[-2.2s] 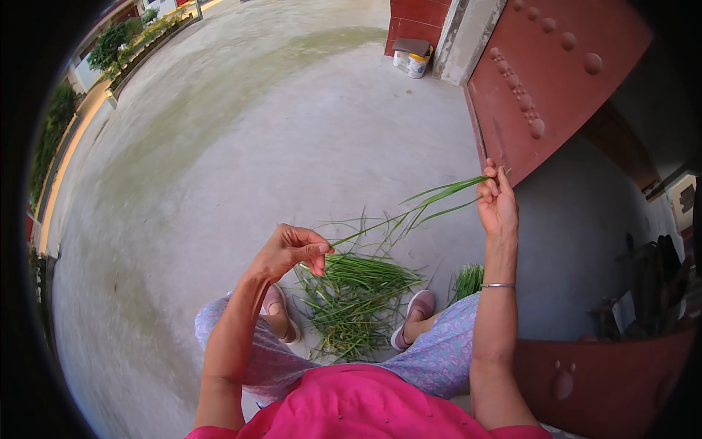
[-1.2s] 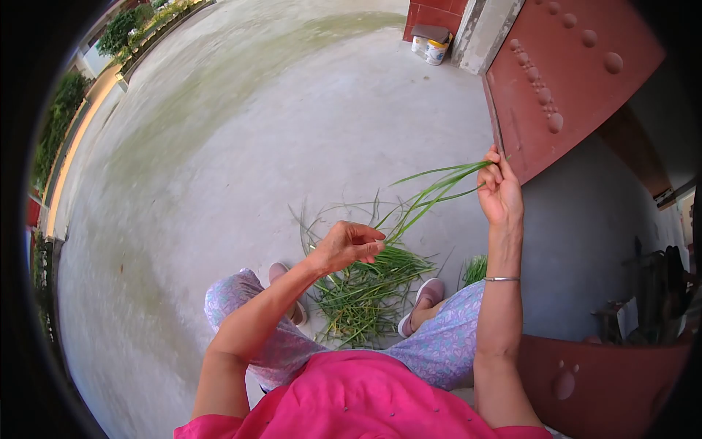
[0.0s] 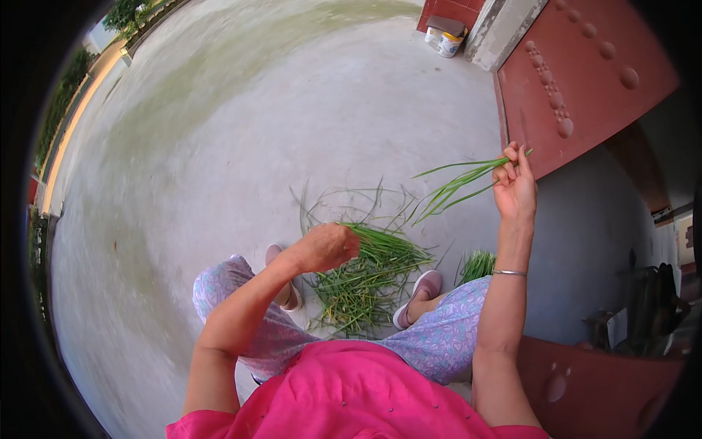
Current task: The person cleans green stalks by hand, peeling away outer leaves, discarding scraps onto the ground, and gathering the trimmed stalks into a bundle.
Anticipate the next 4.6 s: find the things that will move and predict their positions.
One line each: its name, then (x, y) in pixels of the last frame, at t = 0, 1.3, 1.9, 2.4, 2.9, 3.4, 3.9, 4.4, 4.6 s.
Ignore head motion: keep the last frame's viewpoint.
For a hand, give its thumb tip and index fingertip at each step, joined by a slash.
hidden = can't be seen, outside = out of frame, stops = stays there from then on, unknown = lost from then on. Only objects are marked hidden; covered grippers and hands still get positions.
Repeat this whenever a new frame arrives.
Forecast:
thin bunch of green stalks: (469, 178) (465, 198) (464, 201) (397, 192) (367, 228) hidden hidden hidden hidden
thick bunch of green stalks: (382, 246) (382, 246) (382, 246) (382, 246) (382, 246) (359, 222) (357, 215) (352, 193) (330, 200)
left hand: (354, 252)/(351, 252) (376, 219)/(385, 228) (348, 211)/(350, 219) (325, 232)/(326, 233) (306, 230)/(306, 229) (315, 235)/(318, 224) (312, 224)/(312, 219) (338, 190)/(316, 182) (344, 179)/(336, 180)
right hand: (522, 147)/(513, 144) (507, 148)/(501, 149) (503, 146)/(490, 154) (388, 197)/(396, 198) (365, 231)/(369, 230) (370, 234)/(369, 232) (371, 236)/(374, 232) (378, 218)/(373, 214) (377, 223)/(376, 215)

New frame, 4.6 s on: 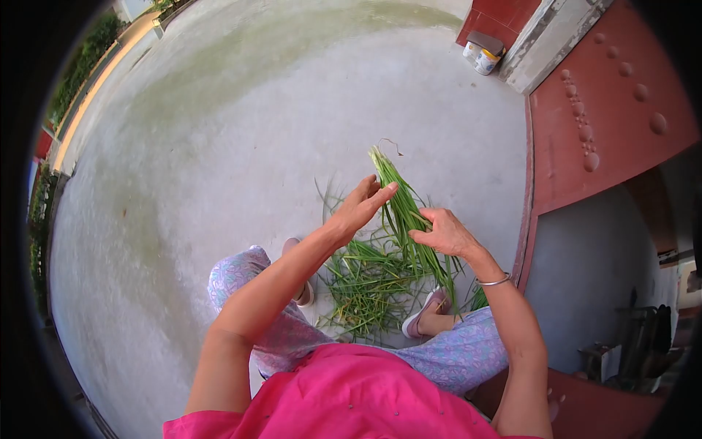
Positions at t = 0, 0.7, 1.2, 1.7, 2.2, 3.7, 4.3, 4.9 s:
thin bunch of green stalks: hidden (501, 220) (503, 216) (506, 224) (494, 220) (491, 224) (475, 236) (482, 223)
thick bunch of green stalks: (404, 211) (648, 246) (614, 228) (614, 229) (632, 231) (590, 235) (533, 247) (560, 249)
left hand: (393, 184)/(378, 182) (440, 226)/(444, 230) (444, 225)/(445, 234) (436, 221)/(435, 223) (433, 225)/(433, 225) (432, 217)/(430, 218) (433, 224)/(431, 224) (430, 229)/(433, 225)
right hand: (416, 233)/(415, 225) (477, 204)/(474, 197) (482, 204)/(483, 200) (482, 209)/(479, 208) (468, 214)/(466, 211) (464, 214)/(465, 221) (448, 221)/(447, 224) (457, 219)/(458, 217)

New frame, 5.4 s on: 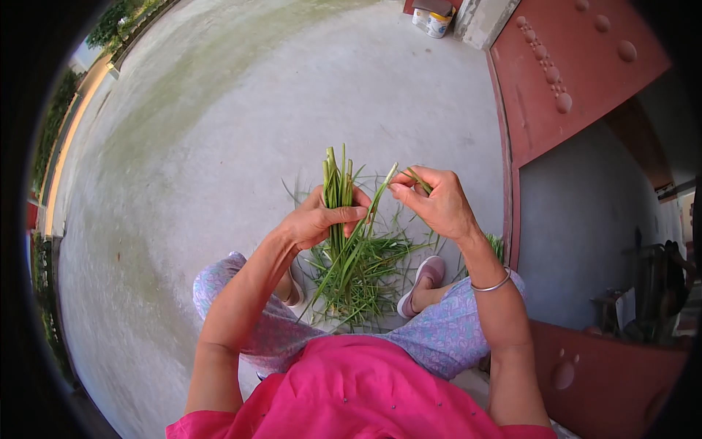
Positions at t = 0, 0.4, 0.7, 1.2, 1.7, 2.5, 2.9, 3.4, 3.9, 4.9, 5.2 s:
thin bunch of green stalks: (426, 189) (426, 201) (418, 193) (429, 186) (426, 212) (426, 194) (427, 196) (424, 186) (424, 195) (419, 217) (407, 200)
thick bunch of green stalks: (337, 204) (336, 207) (339, 210) (336, 205) (326, 196) (336, 201) (329, 204) (342, 211) (328, 201) (312, 196) (327, 205)
left hand: (365, 213)/(367, 206) (365, 214)/(365, 208) (368, 214)/(365, 212) (365, 215)/(363, 213) (356, 206)/(352, 206) (364, 211)/(360, 211) (362, 214)/(358, 214) (361, 209)/(353, 208) (360, 209)/(357, 211) (349, 199)/(342, 200) (362, 212)/(354, 211)
right hand: (397, 189)/(398, 186) (393, 191)/(390, 193) (388, 191)/(388, 194) (407, 176)/(407, 169) (411, 219)/(411, 215) (396, 180)/(393, 179) (399, 183)/(392, 182) (391, 179)/(391, 183) (393, 182)/(389, 182) (385, 208)/(379, 196) (372, 199)/(368, 194)

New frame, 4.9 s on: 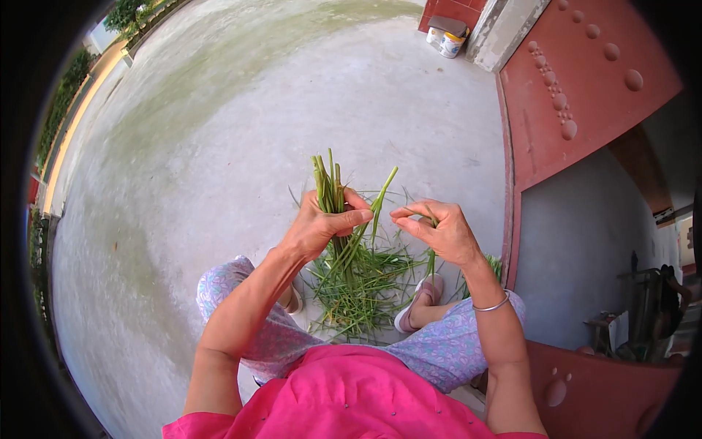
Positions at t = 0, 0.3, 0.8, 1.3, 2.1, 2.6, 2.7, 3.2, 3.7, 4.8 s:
thin bunch of green stalks: (433, 236) (425, 219) (419, 225) (425, 228) (492, 201) (489, 204) (488, 205) (460, 192) (455, 188) (480, 186)
thick bunch of green stalks: (333, 209) (347, 218) (349, 221) (347, 216) (372, 239) (356, 224) (359, 225) (391, 242) (390, 237) (374, 239)
left hand: (370, 214)/(363, 215) (381, 227)/(373, 226) (378, 229)/(374, 227) (376, 227)/(370, 226) (384, 257)/(387, 255) (386, 230)/(387, 229) (389, 233)/(391, 231) (423, 253)/(424, 246) (420, 248)/(417, 246) (398, 264)/(388, 265)
right hand: (402, 225)/(396, 213) (392, 216)/(388, 210) (394, 223)/(388, 220) (405, 216)/(404, 228) (529, 158)/(519, 156) (529, 160)/(521, 153) (528, 160)/(520, 153) (498, 148)/(491, 145) (494, 140)/(488, 138) (537, 146)/(532, 144)

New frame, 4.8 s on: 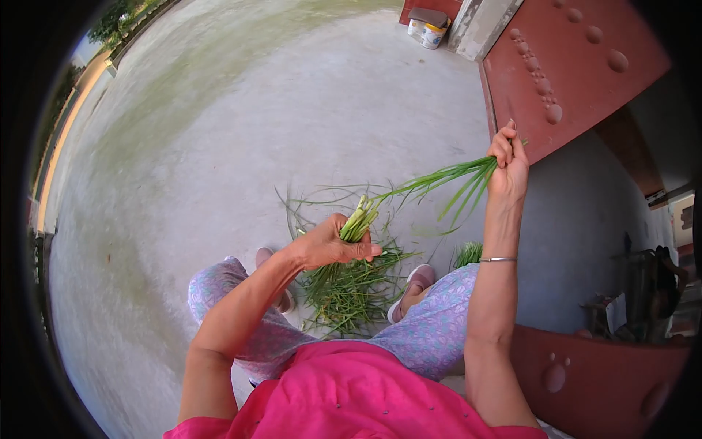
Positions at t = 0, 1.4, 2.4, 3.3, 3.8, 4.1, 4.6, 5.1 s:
thin bunch of green stalks: (461, 172) (430, 191) (426, 192) (429, 195) (444, 192) (446, 196) (417, 192) (404, 193)
thick bunch of green stalks: (353, 230) (332, 210) (341, 210) (331, 208) (328, 207) (317, 196) (325, 204) (328, 202)
left hand: (378, 255)/(369, 257) (346, 184)/(364, 197) (369, 222)/(367, 219) (357, 221)/(362, 215) (355, 222)/(359, 215) (346, 207)/(347, 203) (358, 211)/(353, 207) (362, 210)/(356, 208)
right hand: (517, 129)/(512, 126) (401, 167)/(405, 174) (394, 171)/(402, 184) (393, 194)/(397, 195) (413, 185)/(415, 187) (418, 205)/(416, 202) (388, 187)/(385, 187) (374, 198)/(370, 192)

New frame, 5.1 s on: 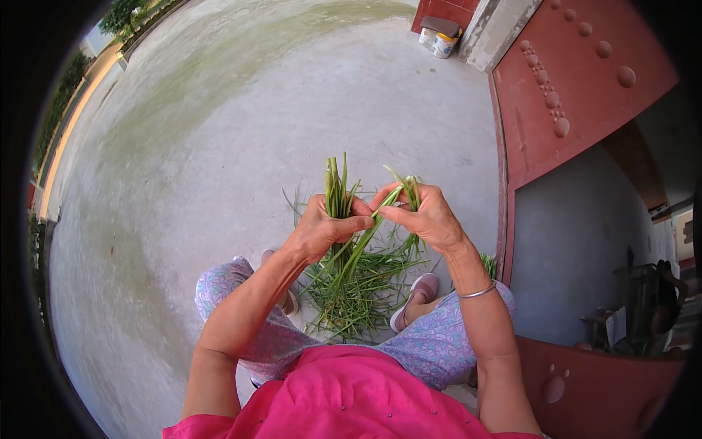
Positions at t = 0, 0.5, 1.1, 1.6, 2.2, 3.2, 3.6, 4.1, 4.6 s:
thin bunch of green stalks: (414, 206) (412, 211) (410, 215) (412, 211) (401, 201) (393, 195) (369, 203) (402, 205) (449, 187)
thick bunch of green stalks: (338, 212) (343, 211) (345, 211) (342, 227) (346, 226) (313, 205) (308, 201) (309, 206) (358, 262)
left hand: (372, 221)/(366, 219) (375, 223)/(369, 220) (373, 218)/(370, 216) (369, 216)/(365, 216) (367, 212)/(360, 210) (339, 200)/(339, 198) (335, 201)/(336, 201) (336, 203)/(336, 202) (362, 279)/(368, 275)
right hand: (384, 210)/(380, 204) (388, 219)/(383, 212) (392, 202)/(391, 206) (396, 195)/(396, 202) (385, 187)/(389, 194) (387, 158)/(378, 167) (349, 189)/(348, 189) (385, 182)/(384, 187) (464, 144)/(450, 144)

